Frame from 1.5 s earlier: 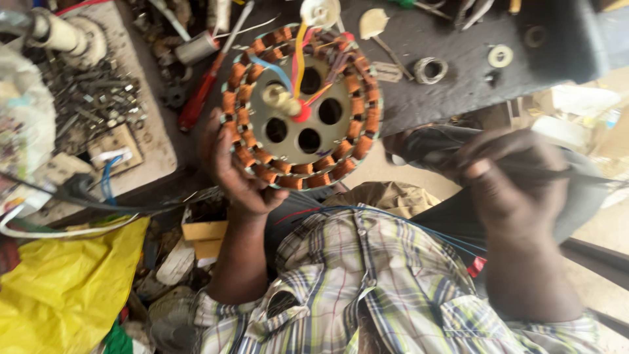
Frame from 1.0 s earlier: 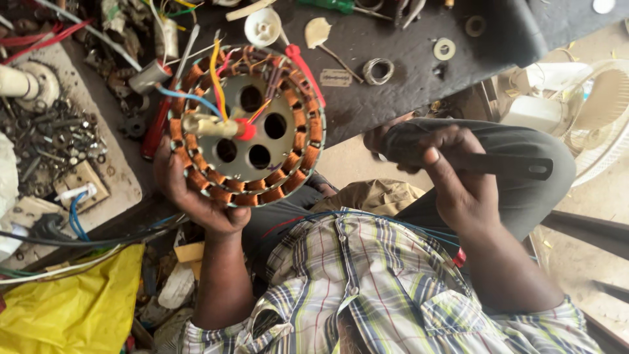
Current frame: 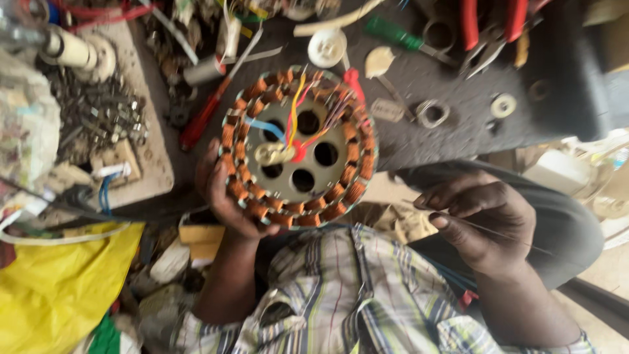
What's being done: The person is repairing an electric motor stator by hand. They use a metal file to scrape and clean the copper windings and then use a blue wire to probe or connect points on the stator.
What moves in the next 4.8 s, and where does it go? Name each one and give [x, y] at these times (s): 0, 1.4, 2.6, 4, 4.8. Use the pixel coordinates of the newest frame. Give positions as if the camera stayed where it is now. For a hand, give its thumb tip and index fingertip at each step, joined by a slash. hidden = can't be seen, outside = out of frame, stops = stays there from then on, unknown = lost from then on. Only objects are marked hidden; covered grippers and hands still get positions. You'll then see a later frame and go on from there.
flat metal hacksaw blade: [482, 229] [378, 261] [379, 263] [374, 268] [378, 271]
left hand: [278, 227]/[222, 164] [289, 220]/[228, 164] [289, 228]/[231, 168] [296, 225]/[232, 169] [296, 223]/[232, 168]
right hand: [437, 219]/[456, 214] [344, 212]/[349, 213] [349, 212]/[356, 217] stops

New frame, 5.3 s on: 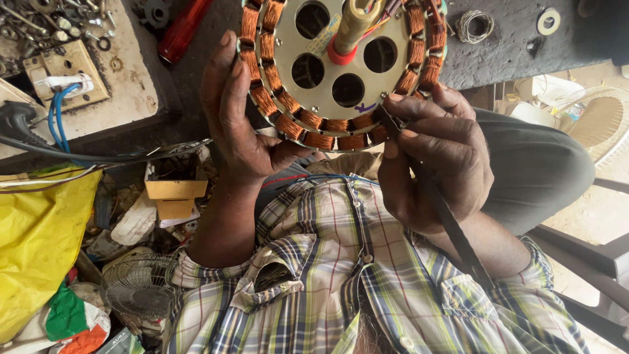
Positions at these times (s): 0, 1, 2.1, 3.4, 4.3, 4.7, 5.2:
flat metal hacksaw blade: [436, 199] [436, 204] [500, 209] [476, 175] [476, 174] [489, 171] [486, 175]
left hand: [316, 154]/[239, 67] [316, 154]/[241, 68] [300, 146]/[232, 59] [305, 152]/[241, 70] [300, 153]/[236, 70] stops
right hand: [398, 135]/[413, 136] [400, 134]/[415, 140] [437, 189]/[449, 168] [398, 126]/[422, 121] [403, 126]/[424, 120] [412, 124]/[433, 116] [408, 123]/[430, 117]

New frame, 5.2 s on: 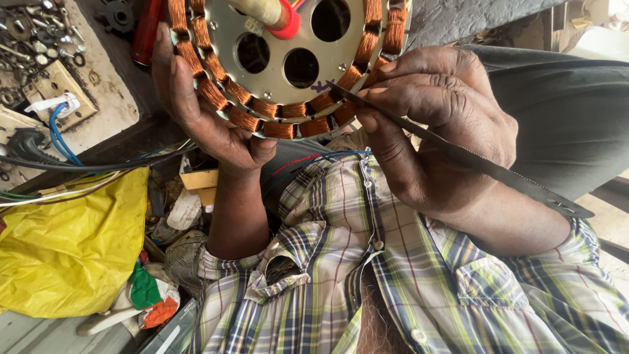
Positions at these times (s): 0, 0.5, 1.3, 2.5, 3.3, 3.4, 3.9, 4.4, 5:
flat metal hacksaw blade: [460, 152] [463, 146] [463, 152] [462, 151] [451, 154] [458, 152] [453, 150] [466, 145] [467, 141]
right hand: [362, 102]/[381, 92] [369, 97]/[386, 86] [364, 103]/[382, 93] [367, 101]/[382, 92] [362, 105]/[376, 96] [364, 105]/[376, 95] [367, 100]/[379, 90] [372, 95]/[388, 81] [371, 96]/[387, 82]

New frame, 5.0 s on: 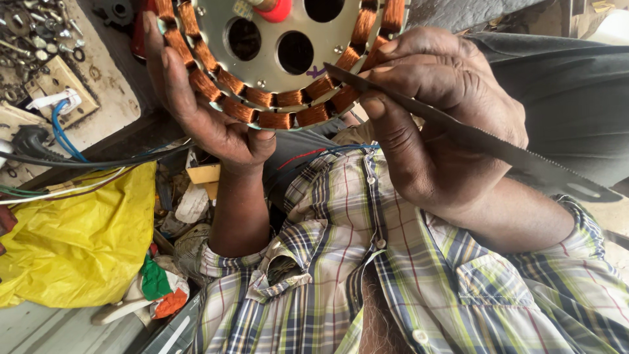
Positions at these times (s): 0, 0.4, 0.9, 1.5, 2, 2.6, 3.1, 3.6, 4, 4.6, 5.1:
motor stator with copper windings: [280, 25] [280, 25] [278, 27] [274, 27] [267, 32] [276, 18] [280, 14] [274, 73] [311, 92] [266, 26] [273, 25]
flat metal hacksaw blade: [472, 136] [475, 132] [465, 140] [460, 140] [541, 113] [480, 144] [490, 129] [569, 84] [575, 34] [548, 33] [534, 27]
left hand: [271, 139]/[165, 59] [268, 140]/[166, 62] [265, 141]/[162, 60] [261, 142]/[162, 62] [234, 148]/[151, 62] outside outside [175, 100]/[93, 59] [274, 175]/[156, 159] [178, 54]/[101, 48] [136, 79]/[86, 41]
right hand: [369, 88]/[385, 73] [369, 92]/[385, 79] [359, 94]/[377, 80] [359, 93]/[372, 80] [468, 109]/[503, 76] [414, 172]/[407, 165] [428, 158]/[414, 152] [488, 125]/[470, 114] [489, 68]/[473, 55] [464, 48]/[454, 26] [439, 45]/[437, 29]

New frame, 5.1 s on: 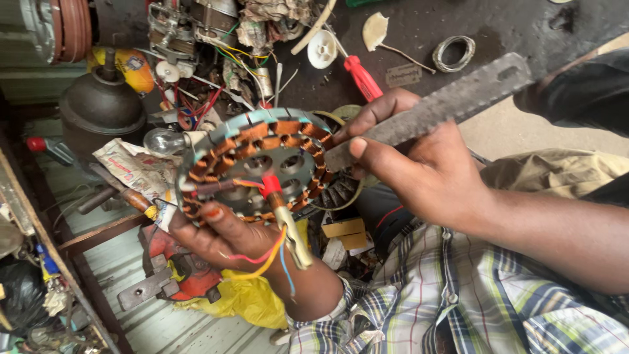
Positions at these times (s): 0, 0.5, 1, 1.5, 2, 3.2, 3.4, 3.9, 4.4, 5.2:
motor stator with copper windings: [255, 169] [239, 183] [245, 202] [263, 204] [253, 203] [208, 220] [220, 218] [229, 209] [226, 213] [224, 215]
flat metal hacksaw blade: [429, 113] [413, 112] [413, 111] [429, 118] [418, 124] [352, 208] [374, 190] [371, 184] [366, 188] [353, 193]
left hand: [202, 210]/[195, 192] [206, 226]/[187, 198] [230, 248]/[213, 203] [242, 271]/[189, 245] [240, 226]/[207, 206] [220, 251]/[180, 234] [231, 250]/[188, 230] [233, 246]/[191, 225] [241, 249]/[197, 231] [241, 250]/[196, 233]
right hand: [358, 146]/[359, 134] [347, 150]/[344, 134] [346, 152]/[345, 133] [351, 155]/[352, 142] [344, 159]/[347, 148] [277, 218]/[277, 202] [286, 208]/[291, 185] [281, 212]/[282, 199] [271, 211]/[268, 195] [263, 212]/[262, 199]

